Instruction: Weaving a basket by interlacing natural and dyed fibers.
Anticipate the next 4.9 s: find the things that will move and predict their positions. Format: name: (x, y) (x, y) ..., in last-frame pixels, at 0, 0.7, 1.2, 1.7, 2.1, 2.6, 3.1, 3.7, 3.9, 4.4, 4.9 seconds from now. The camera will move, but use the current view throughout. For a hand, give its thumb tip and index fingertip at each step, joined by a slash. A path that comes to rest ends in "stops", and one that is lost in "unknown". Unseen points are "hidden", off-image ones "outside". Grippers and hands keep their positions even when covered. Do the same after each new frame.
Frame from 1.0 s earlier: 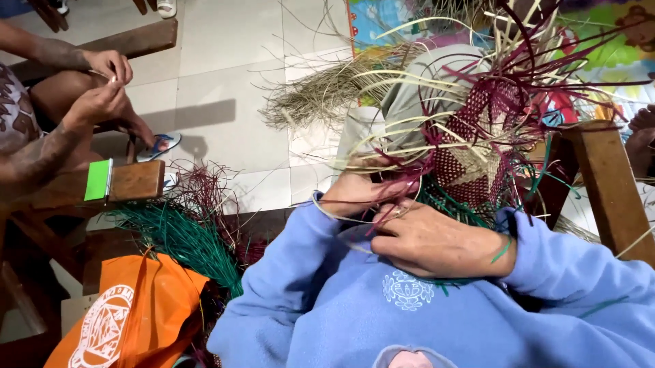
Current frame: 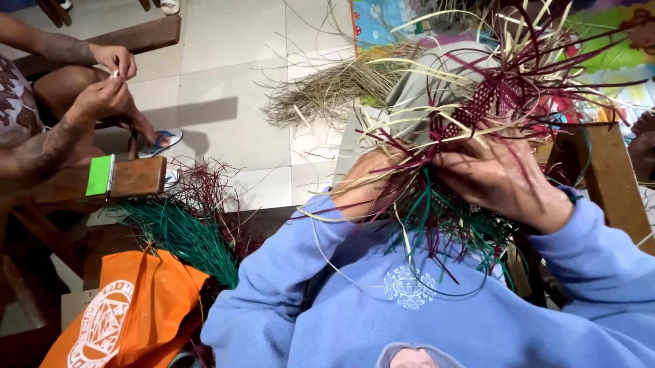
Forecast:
left hand: (415, 170)/(422, 169) (295, 227)/(299, 219) (389, 189)/(397, 183) (392, 172)/(391, 162) (394, 171)/(395, 162) (400, 169)/(405, 175) (414, 162)/(415, 157) (407, 168)/(410, 170) (408, 169)/(411, 171) (420, 164)/(424, 153) (428, 165)/(426, 160)
right hand: (438, 172)/(434, 156) (438, 170)/(425, 164) (431, 167)/(418, 159) (430, 169)/(415, 159) (429, 168)/(416, 161) (435, 176)/(419, 168) (431, 166)/(417, 159) (421, 163)/(422, 155) (426, 165)/(419, 156) (447, 188)/(428, 182) (424, 165)/(417, 157)

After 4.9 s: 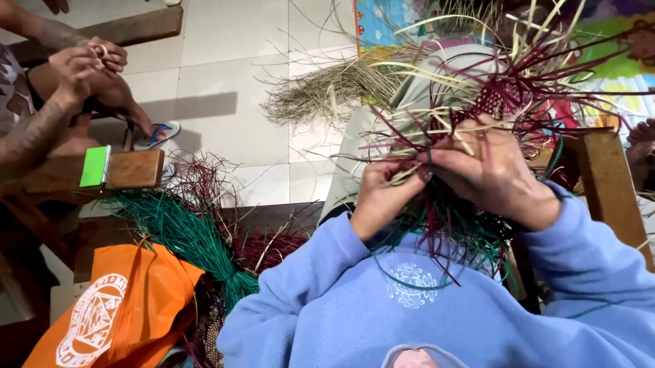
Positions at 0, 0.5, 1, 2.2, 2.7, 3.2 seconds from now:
left hand: (433, 168)/(431, 163) (422, 165)/(409, 157) (423, 168)/(422, 156) (431, 172)/(431, 173) (428, 163)/(427, 157) (433, 165)/(421, 154)
right hand: (431, 168)/(424, 159) (442, 169)/(432, 157) (434, 164)/(432, 152) (453, 167)/(433, 162) (446, 244)/(457, 224) (509, 236)/(502, 238)

